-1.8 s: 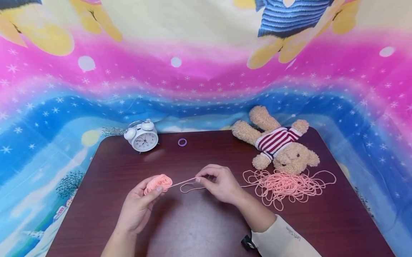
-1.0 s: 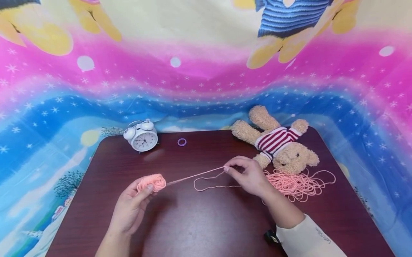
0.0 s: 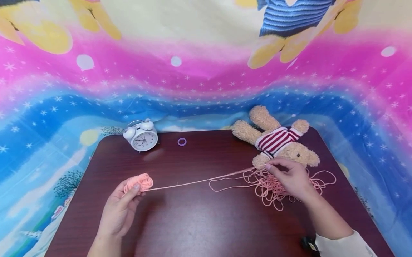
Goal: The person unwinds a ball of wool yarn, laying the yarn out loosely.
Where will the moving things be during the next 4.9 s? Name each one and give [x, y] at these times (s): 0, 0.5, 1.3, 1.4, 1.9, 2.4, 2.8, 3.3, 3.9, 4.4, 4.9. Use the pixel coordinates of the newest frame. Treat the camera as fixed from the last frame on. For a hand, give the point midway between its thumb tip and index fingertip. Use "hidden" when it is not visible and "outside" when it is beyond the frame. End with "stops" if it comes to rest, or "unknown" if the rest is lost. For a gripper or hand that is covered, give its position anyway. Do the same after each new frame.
peach-pink ball of yarn: [139, 183] [136, 185] [131, 184] [131, 185] [125, 190] [119, 190] [112, 189] [118, 187] [127, 185] [132, 184] [137, 181]
left hand: [137, 181] [132, 181] [126, 181] [126, 181] [121, 182] [112, 182] [104, 183] [111, 181] [121, 180] [128, 179] [132, 178]
right hand: [263, 165] [288, 163] [326, 160] [328, 159] [334, 159] [344, 159] [344, 160] [317, 168] [290, 172] [261, 171] [233, 175]

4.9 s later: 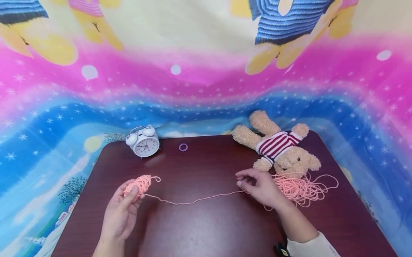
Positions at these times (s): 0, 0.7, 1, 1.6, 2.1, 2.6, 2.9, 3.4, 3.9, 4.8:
peach-pink ball of yarn: [138, 186] [148, 184] [149, 183] [156, 182] [152, 182] [155, 187] [154, 192] [148, 196] [144, 195] [131, 198]
left hand: [134, 182] [143, 182] [147, 181] [153, 181] [149, 180] [149, 182] [147, 184] [147, 185] [143, 187] [132, 189]
right hand: [233, 180] [195, 188] [182, 192] [162, 195] [169, 194] [182, 184] [191, 176] [210, 163] [231, 158] [277, 156]

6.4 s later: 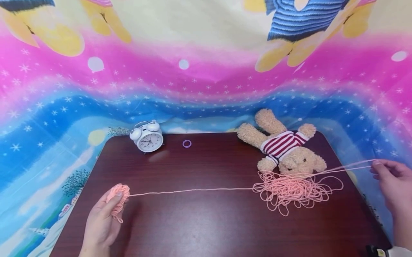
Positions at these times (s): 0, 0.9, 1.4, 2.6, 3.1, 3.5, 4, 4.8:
peach-pink ball of yarn: [118, 198] [130, 194] [142, 191] [187, 184] [183, 185] [175, 186] [165, 185] [158, 185]
left hand: [118, 188] [131, 186] [144, 182] [188, 179] [185, 180] [177, 183] [167, 180] [159, 181]
right hand: [367, 162] [292, 180] [268, 174] [195, 190] [198, 188] [207, 182] [223, 177] [254, 171]

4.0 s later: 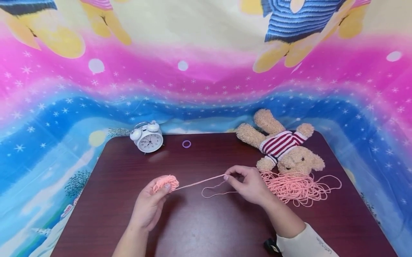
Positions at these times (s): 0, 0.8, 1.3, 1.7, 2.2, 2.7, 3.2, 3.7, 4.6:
peach-pink ball of yarn: [165, 184] [158, 185] [151, 185] [144, 186] [140, 186] [133, 187] [125, 188] [122, 189] [130, 187]
left hand: [167, 180] [159, 180] [152, 180] [143, 182] [137, 183] [128, 184] [120, 184] [117, 186] [126, 184]
right hand: [222, 177] [253, 170] [271, 171] [287, 171] [306, 169] [324, 169] [341, 171] [332, 176] [292, 177]

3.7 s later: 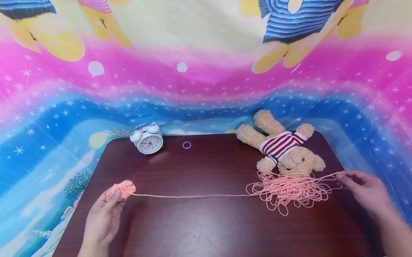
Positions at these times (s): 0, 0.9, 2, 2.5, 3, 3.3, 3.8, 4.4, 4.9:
peach-pink ball of yarn: [122, 191] [130, 189] [143, 186] [148, 186] [159, 187] [167, 188] [174, 189] [170, 188] [162, 188]
left hand: [117, 187] [126, 185] [139, 183] [145, 183] [156, 184] [163, 184] [171, 186] [167, 185] [159, 185]
right hand: [332, 177] [293, 178] [248, 177] [221, 180] [198, 189] [187, 194] [179, 198] [187, 193] [199, 187]

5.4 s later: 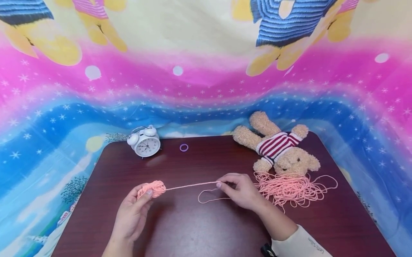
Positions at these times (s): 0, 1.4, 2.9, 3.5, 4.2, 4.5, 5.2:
peach-pink ball of yarn: [152, 190] [135, 192] [124, 201] [116, 197] [119, 194] [120, 193] [132, 189]
left hand: [148, 188] [131, 189] [118, 191] [114, 190] [119, 189] [120, 189] [130, 186]
right hand: [213, 184] [278, 177] [325, 170] [337, 167] [308, 181] [303, 181] [271, 178]

